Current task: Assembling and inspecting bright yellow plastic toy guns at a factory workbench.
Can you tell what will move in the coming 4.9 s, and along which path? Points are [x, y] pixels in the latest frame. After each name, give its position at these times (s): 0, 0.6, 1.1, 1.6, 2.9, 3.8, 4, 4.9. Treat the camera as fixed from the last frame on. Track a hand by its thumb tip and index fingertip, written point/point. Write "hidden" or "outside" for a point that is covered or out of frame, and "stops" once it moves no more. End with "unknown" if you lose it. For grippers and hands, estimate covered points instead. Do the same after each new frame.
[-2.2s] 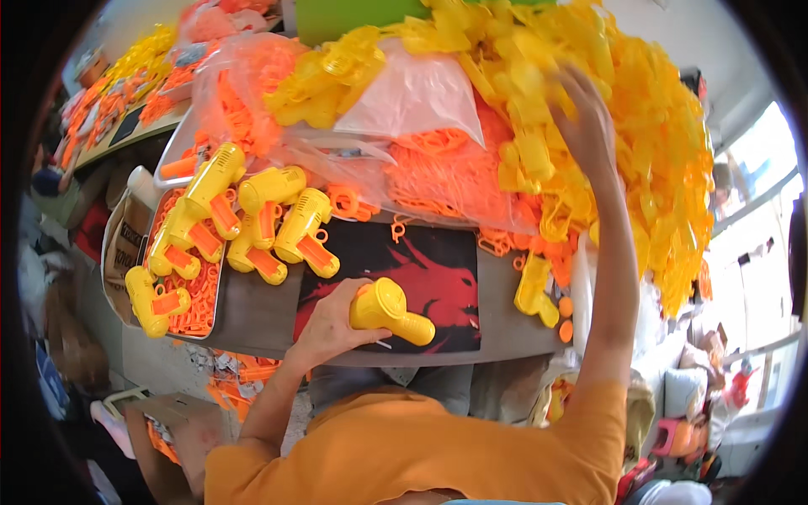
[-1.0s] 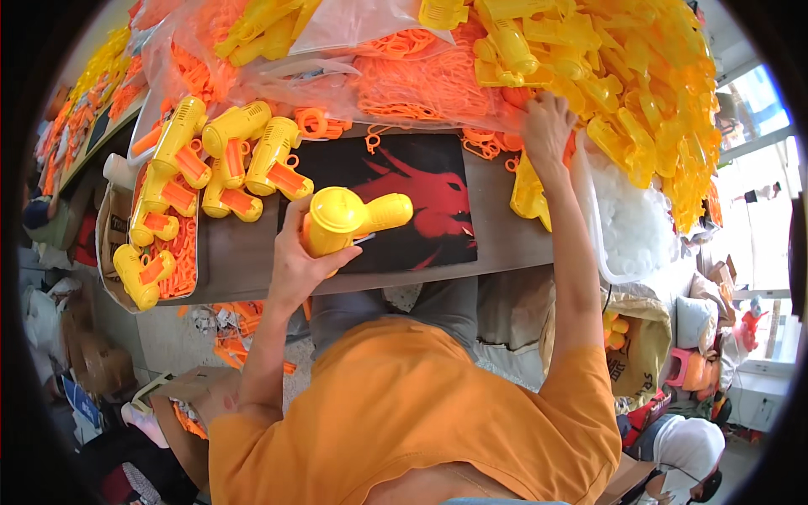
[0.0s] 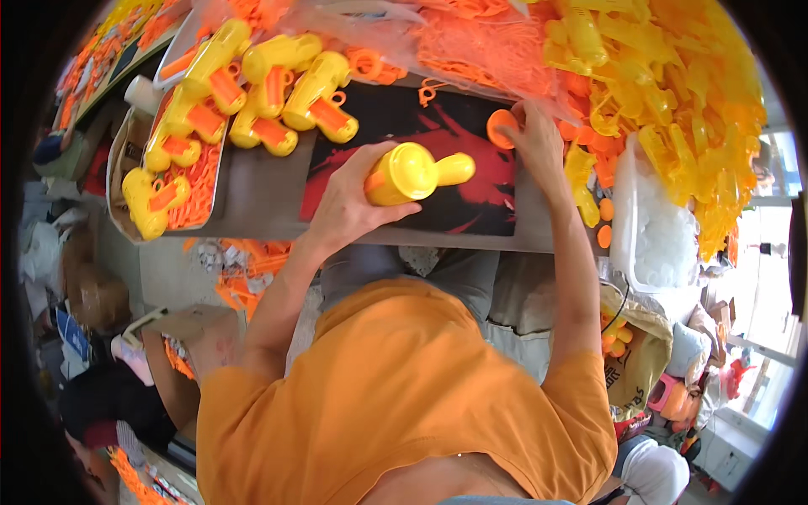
yellow toy gun: [409, 174] [432, 169] [451, 198] [457, 211] [436, 172] [409, 201] [411, 200] [415, 191]
orange nozzle collar: hidden [458, 157] [475, 195] hidden hidden [363, 264] [368, 264] [398, 135]
left hand: [412, 207]/[396, 148] [445, 196]/[436, 138] [453, 220]/[473, 160] [457, 235]/[475, 187] [452, 193]/[434, 126] [421, 220]/[413, 149] [426, 220]/[416, 151] [389, 143]/[398, 126]
right hand: [507, 120]/[519, 109] [458, 172]/[457, 136] [504, 152]/[484, 137] [473, 159]/[459, 164] [512, 168]/[496, 147] [491, 162]/[482, 126] [474, 139]/[449, 124] [461, 193]/[466, 192]

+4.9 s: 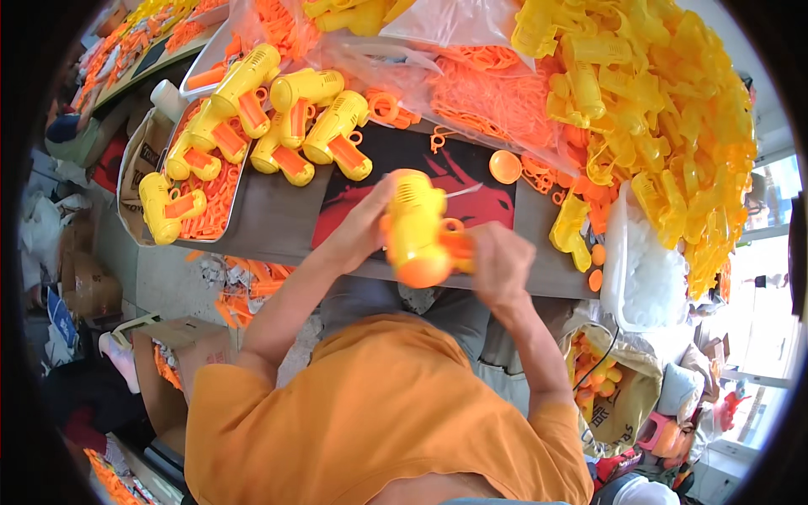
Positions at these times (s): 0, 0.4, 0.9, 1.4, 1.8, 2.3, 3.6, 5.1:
yellow toy gun: [419, 230] [341, 234] [377, 203] [395, 210] [390, 215] [405, 227] [381, 229] [453, 222]
orange nozzle collar: [407, 177] [319, 180] [365, 142] [411, 152] [410, 163] [419, 171] [441, 208] [497, 227]
small orange ring piece: hidden hidden [474, 158] [468, 214] [460, 216] [448, 210] hidden hidden
left hand: [399, 184]/[406, 168] [335, 200]/[336, 179] [384, 172]/[374, 145] [425, 193]/[413, 153] [417, 199]/[412, 169] [419, 194]/[426, 179] [434, 236]/[443, 172] [426, 213]/[430, 196]
right hand: [461, 234]/[466, 233] [490, 63]/[495, 57] [475, 163]/[471, 152] [481, 214]/[476, 204] [468, 216]/[470, 208] [460, 214]/[446, 212] [456, 137]/[456, 136] [548, 241]/[557, 227]

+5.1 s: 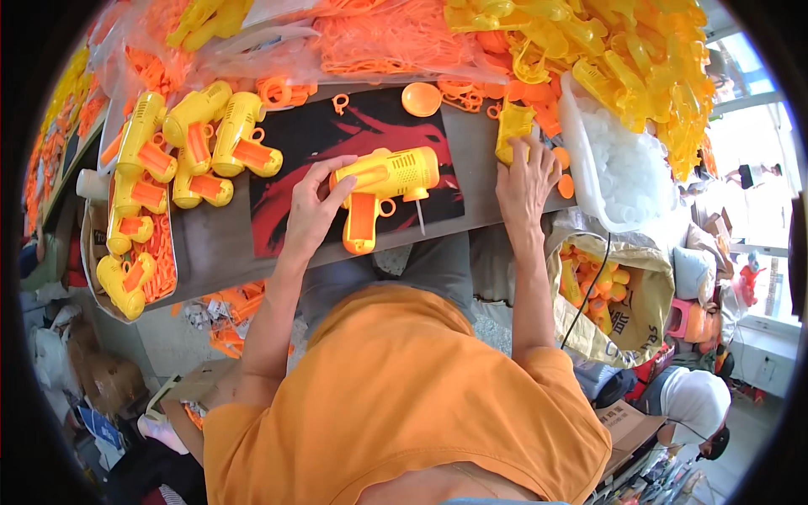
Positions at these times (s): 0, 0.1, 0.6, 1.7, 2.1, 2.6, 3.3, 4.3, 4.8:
yellow toy gun shell half: [513, 130] [511, 130] [570, 71] hidden hidden hidden hidden hidden hidden
blue oval sticker: hidden hidden hidden hidden hidden hidden hidden [412, 141] [420, 163]
left hand: [351, 181]/[351, 163] [351, 181]/[350, 162] [352, 185]/[351, 165] [353, 185]/[351, 166] [348, 183]/[347, 166] [348, 182]/[346, 164] [349, 177]/[347, 155] [407, 147]/[410, 115] [371, 183]/[364, 164]
right hand: [495, 163]/[499, 145] [500, 168]/[504, 162] [551, 122]/[556, 116] [535, 156]/[543, 145] [535, 137]/[550, 140] [535, 187]/[564, 174] [505, 161]/[510, 155] [419, 146]/[423, 137] [442, 161]/[445, 164]

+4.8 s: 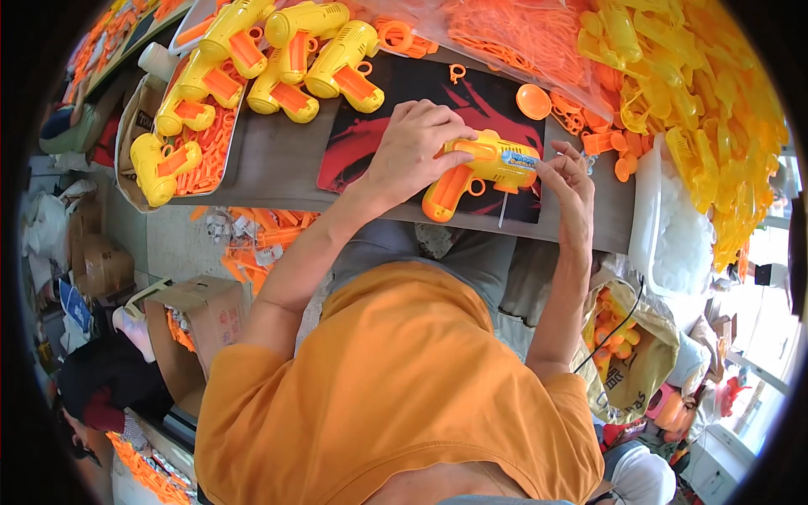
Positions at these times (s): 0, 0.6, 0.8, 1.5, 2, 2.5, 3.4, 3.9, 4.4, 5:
yellow toy gun: [484, 163] [476, 163] [476, 162] [470, 161] [468, 162] [472, 163] [473, 154] stops
blue oval sticker: [518, 159] [486, 152] [484, 152] [465, 150] [471, 152] [466, 152] hidden hidden hidden hidden
left hand: [468, 158]/[469, 138] [465, 160]/[468, 143] [465, 161]/[467, 143] [457, 162]/[468, 142] [453, 164]/[470, 151] [444, 166]/[466, 157] [456, 171]/[483, 123] [462, 122]/[468, 117] [462, 146]/[460, 126] [467, 139]/[470, 113]
right hand: [539, 166]/[540, 170] [502, 157]/[511, 159] [501, 158]/[512, 159] [497, 176]/[485, 148] [504, 173]/[496, 146] [481, 154]/[483, 128] [560, 124]/[564, 115] [484, 143]/[492, 139] [574, 152]/[576, 143] [572, 145]/[571, 134]

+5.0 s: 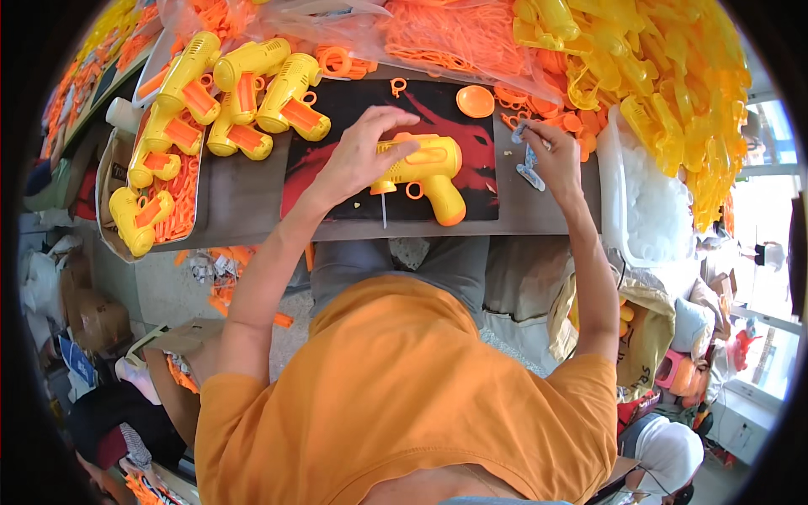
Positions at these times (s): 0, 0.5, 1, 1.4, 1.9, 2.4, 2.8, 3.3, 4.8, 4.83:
yellow toy gun: [422, 163] [423, 171] [424, 163] [423, 165] [425, 167] [424, 166] [427, 169] [489, 193] hidden hidden
yellow toy gun: [289, 96] [289, 96] [289, 96] [289, 96] [289, 96] [289, 96] [289, 96] [280, 101] [352, 117] [351, 113]
blue oval sticker: [519, 131] [486, 136] [481, 149] [435, 153] [434, 154] [427, 157] [429, 157] [505, 204] hidden hidden
left hand: [415, 150]/[415, 123] [473, 139]/[467, 128] [416, 163]/[411, 145] [414, 164]/[411, 146] [416, 166]/[412, 151] [413, 170]/[412, 153] [416, 167]/[415, 151] [306, 102]/[308, 86] [356, 124]/[345, 83] [353, 125]/[344, 82]
right hand: [525, 135]/[523, 125] [496, 134]/[489, 135] [502, 149]/[503, 155] [460, 149]/[468, 155] [453, 150]/[462, 140] [451, 160]/[437, 134] [444, 150]/[437, 134] [503, 210]/[521, 154] [530, 101]/[531, 86] [529, 101]/[530, 89]

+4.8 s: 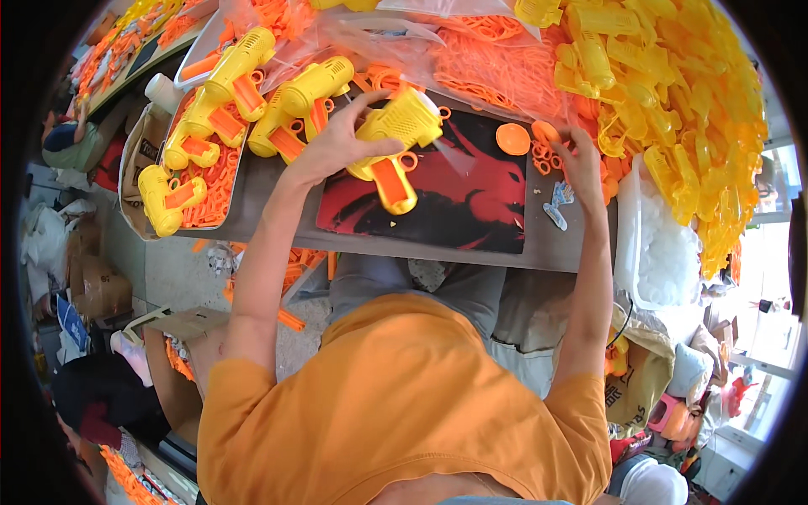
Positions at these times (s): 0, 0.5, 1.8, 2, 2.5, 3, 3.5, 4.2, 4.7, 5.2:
yellow toy gun: [396, 134] [399, 146] [471, 166] [471, 164] [476, 247] [406, 195] [373, 210] [343, 221] [359, 176] [404, 141]
orange nozzle collar: [545, 133] [514, 196] [512, 158] [511, 155] [504, 264] [420, 141] [363, 156] [324, 169] [321, 131] [381, 110]
narrow orange plastic strip: hidden hidden hidden hidden hidden hidden hidden hidden [417, 113] [436, 174]
left hand: [402, 148]/[395, 104] [419, 167]/[405, 115] [479, 198]/[486, 140] [479, 196]/[487, 138] [465, 256]/[508, 230] [428, 198]/[429, 139] [348, 182]/[381, 180] [303, 191]/[358, 176] [315, 153]/[349, 137] [402, 139]/[381, 114]
right hand: [560, 143]/[563, 133] [516, 173]/[507, 170] [515, 169]/[511, 136] [514, 158]/[512, 137] [497, 203]/[477, 193] [514, 141]/[506, 141] [455, 131]/[454, 116] [477, 137]/[464, 129] [421, 125]/[412, 112] [424, 180]/[427, 156]

